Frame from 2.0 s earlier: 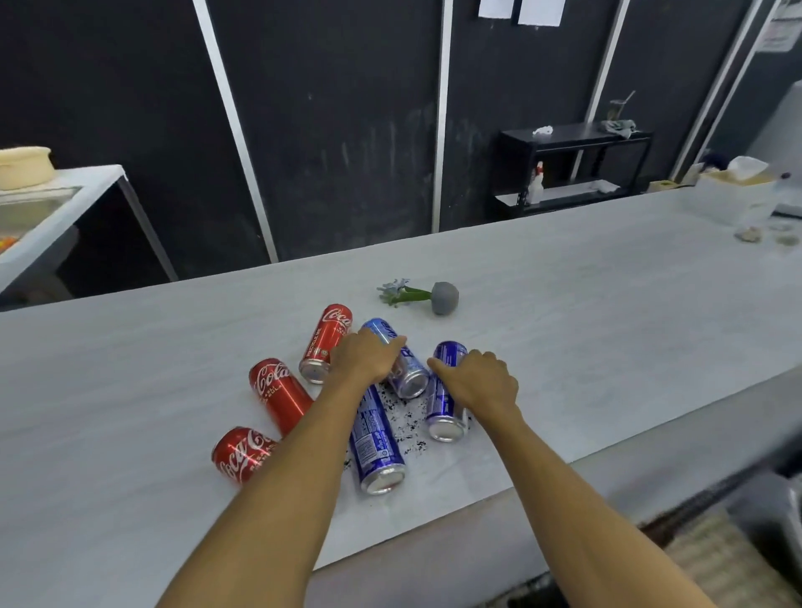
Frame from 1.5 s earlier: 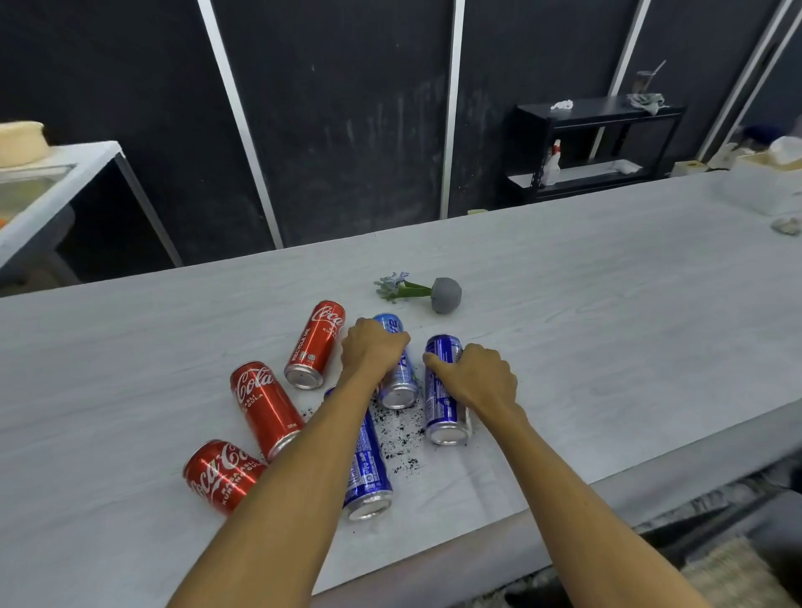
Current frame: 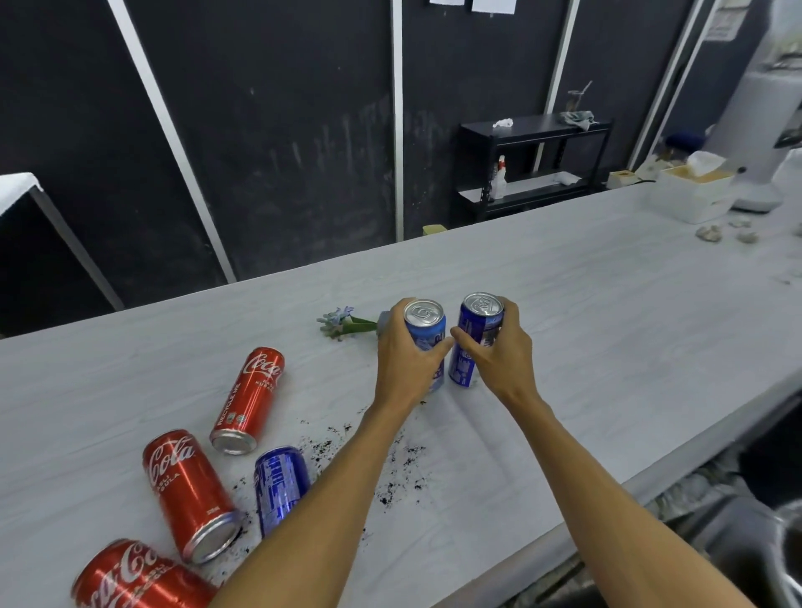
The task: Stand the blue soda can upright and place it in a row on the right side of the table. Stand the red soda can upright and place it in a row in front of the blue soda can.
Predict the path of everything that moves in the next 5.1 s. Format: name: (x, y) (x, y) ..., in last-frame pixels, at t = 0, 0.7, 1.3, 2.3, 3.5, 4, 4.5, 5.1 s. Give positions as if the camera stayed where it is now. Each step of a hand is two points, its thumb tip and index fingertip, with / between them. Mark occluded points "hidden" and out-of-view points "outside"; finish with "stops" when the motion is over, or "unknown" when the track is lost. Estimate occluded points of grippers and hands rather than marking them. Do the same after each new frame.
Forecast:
light blue soda can: (426, 341) (448, 276) (441, 262) stops
dark blue soda can: (474, 338) (483, 266) (470, 256) stops
red Coca-Cola can: (190, 495) (190, 495) (190, 495) (190, 495) (190, 495) (210, 483) (200, 459) (197, 451)
left hand: (455, 339)/(417, 301) (469, 268)/(438, 242) (458, 255)/(430, 232) (458, 261)/(422, 231) (256, 396)/(224, 358) (198, 448)/(155, 423) (196, 426)/(154, 405) (204, 407)/(157, 419)
right hand: (454, 331)/(489, 301) (471, 259)/(494, 233) (458, 247)/(480, 225) (461, 252)/(488, 222) (298, 379)/(310, 336) (220, 409)/(244, 368) (214, 395)/(244, 356) (212, 385)/(256, 362)

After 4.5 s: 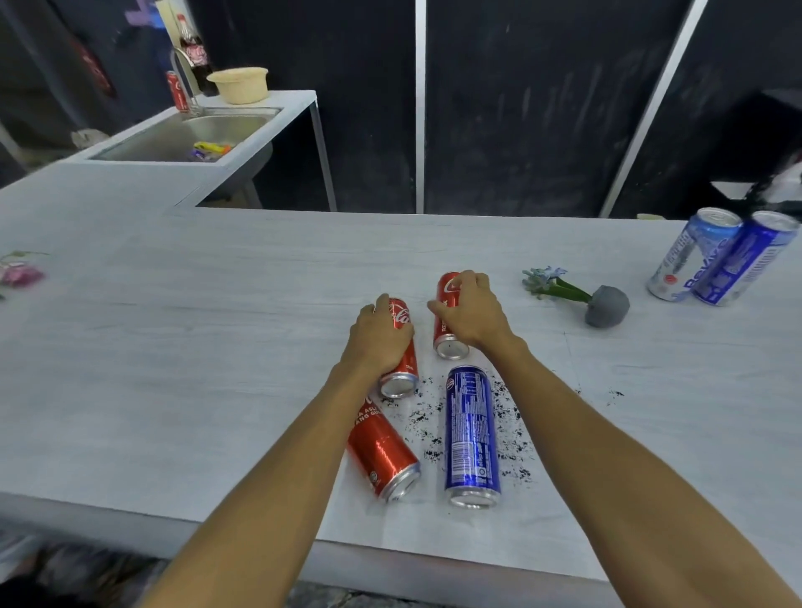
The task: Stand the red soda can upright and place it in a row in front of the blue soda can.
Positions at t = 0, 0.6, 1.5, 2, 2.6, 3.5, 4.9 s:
red Coca-Cola can: (399, 349) (395, 342) (406, 303) (408, 302) (541, 301) (722, 306) (714, 282)
red Coca-Cola can: (451, 316) (449, 315) (460, 301) (469, 304) (610, 314) (793, 310) (772, 286)
left hand: (411, 321)/(384, 292) (417, 309)/(379, 304) (431, 294)/(391, 254) (433, 301)/(398, 256) (583, 302)/(549, 247) (779, 304)/(729, 252) (760, 278)/(709, 235)
right hand: (429, 302)/(457, 280) (426, 295)/(460, 289) (431, 298)/(474, 256) (443, 299)/(487, 257) (582, 302)/(643, 263) (773, 294)/outside (755, 272)/outside

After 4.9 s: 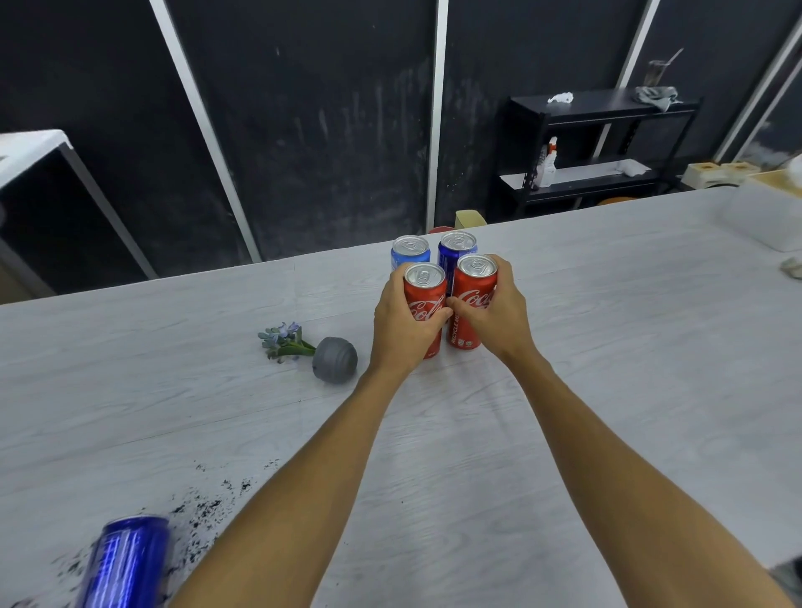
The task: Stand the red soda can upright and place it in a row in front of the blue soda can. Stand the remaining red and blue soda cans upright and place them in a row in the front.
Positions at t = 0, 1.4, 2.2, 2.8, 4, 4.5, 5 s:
red Coca-Cola can: outside outside outside outside outside outside (247, 461)
dark blue soda can: (125, 570) (125, 570) (125, 570) outside (118, 591) (147, 537) (343, 438)
left hand: (450, 302)/(407, 266) (427, 360)/(386, 311) (156, 513)/(137, 440) outside outside (22, 577)/outside (289, 458)/(237, 381)
right hand: (447, 297)/(482, 258) (440, 361)/(465, 314) (190, 502)/(222, 429) outside/(114, 501) (30, 593)/(128, 533) (69, 539)/(155, 447) (300, 434)/(362, 367)

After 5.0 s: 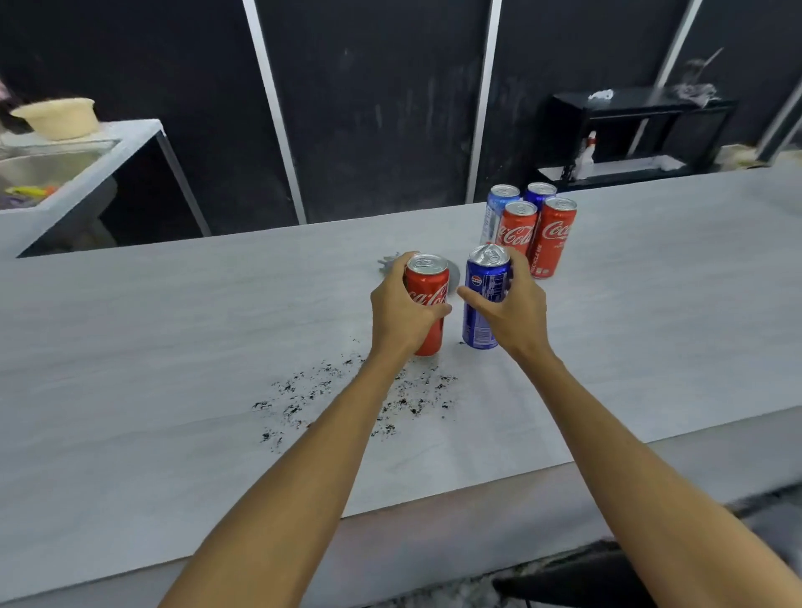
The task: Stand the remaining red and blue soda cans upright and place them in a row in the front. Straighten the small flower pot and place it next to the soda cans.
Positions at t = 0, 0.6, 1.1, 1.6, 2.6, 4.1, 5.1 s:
red Coca-Cola can: (426, 303) (522, 272) (532, 260) stops
dark blue soda can: (485, 296) (567, 272) (573, 257) stops
left hand: (453, 303)/(414, 256) (550, 267)/(514, 229) (559, 256)/(522, 222) (556, 259)/(520, 224) (543, 285)/(509, 251) (422, 301)/(410, 278) (440, 286)/(429, 265)
right hand: (461, 287)/(499, 249) (549, 264)/(582, 233) (561, 252)/(589, 222) (559, 250)/(587, 221) (571, 279)/(598, 247) (434, 283)/(443, 253) (446, 272)/(468, 248)

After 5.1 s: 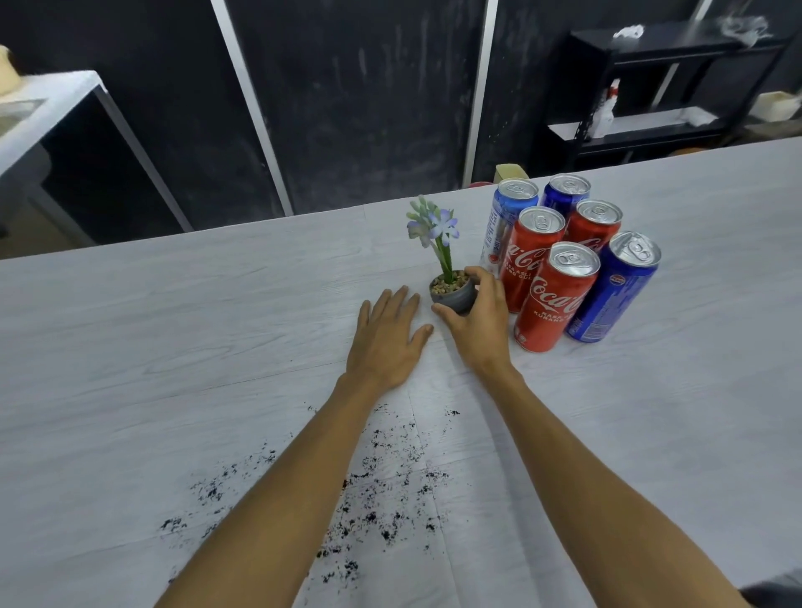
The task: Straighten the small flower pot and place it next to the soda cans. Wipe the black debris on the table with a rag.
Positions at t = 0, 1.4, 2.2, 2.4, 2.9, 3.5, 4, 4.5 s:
left hand: (427, 322)/(413, 289) (427, 321)/(415, 289) (478, 393)/(491, 361) (547, 457)/(571, 421) outside outside outside outside
right hand: (435, 304)/(466, 271) (443, 302)/(474, 270) (489, 407)/(497, 380) (554, 484)/(566, 451) outside outside outside outside

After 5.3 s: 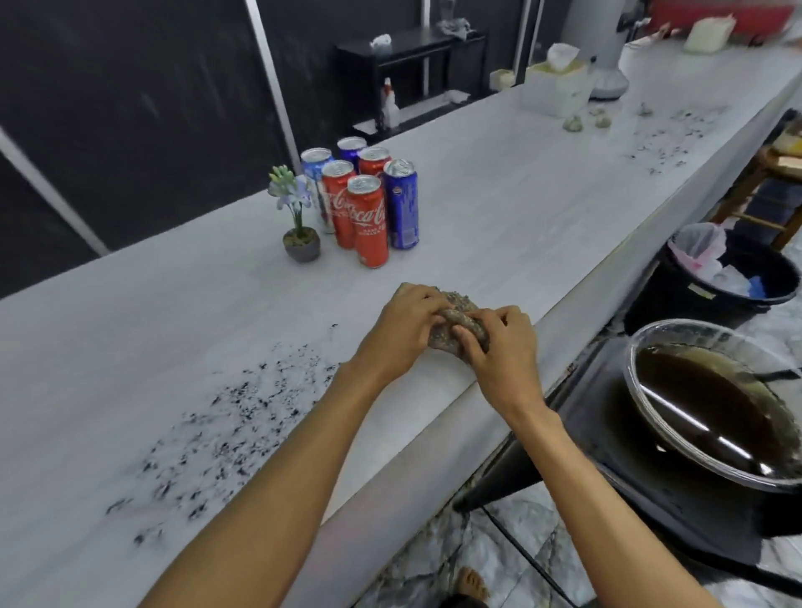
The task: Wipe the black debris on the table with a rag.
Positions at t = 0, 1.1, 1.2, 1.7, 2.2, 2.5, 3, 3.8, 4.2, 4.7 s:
brown woven rag: (455, 325) (388, 322) (387, 317) (372, 317) (379, 322) (348, 308) (335, 316) (357, 321) (360, 356) (373, 335)
left hand: (433, 314)/(446, 306) (282, 290)/(288, 268) (257, 302)/(260, 282) (216, 333)/(219, 309) (215, 334)/(217, 309) (215, 335)/(217, 309) (216, 335)/(217, 310) (191, 356)/(197, 330) stops
right hand: (459, 325)/(468, 317) (335, 326)/(325, 307) (333, 320)/(322, 295) (312, 314)/(305, 288) (322, 320)/(318, 300) (293, 295)/(275, 285) (283, 319)/(270, 296) (302, 324)/(292, 311) (305, 359)/(291, 337) (320, 331)/(312, 305)

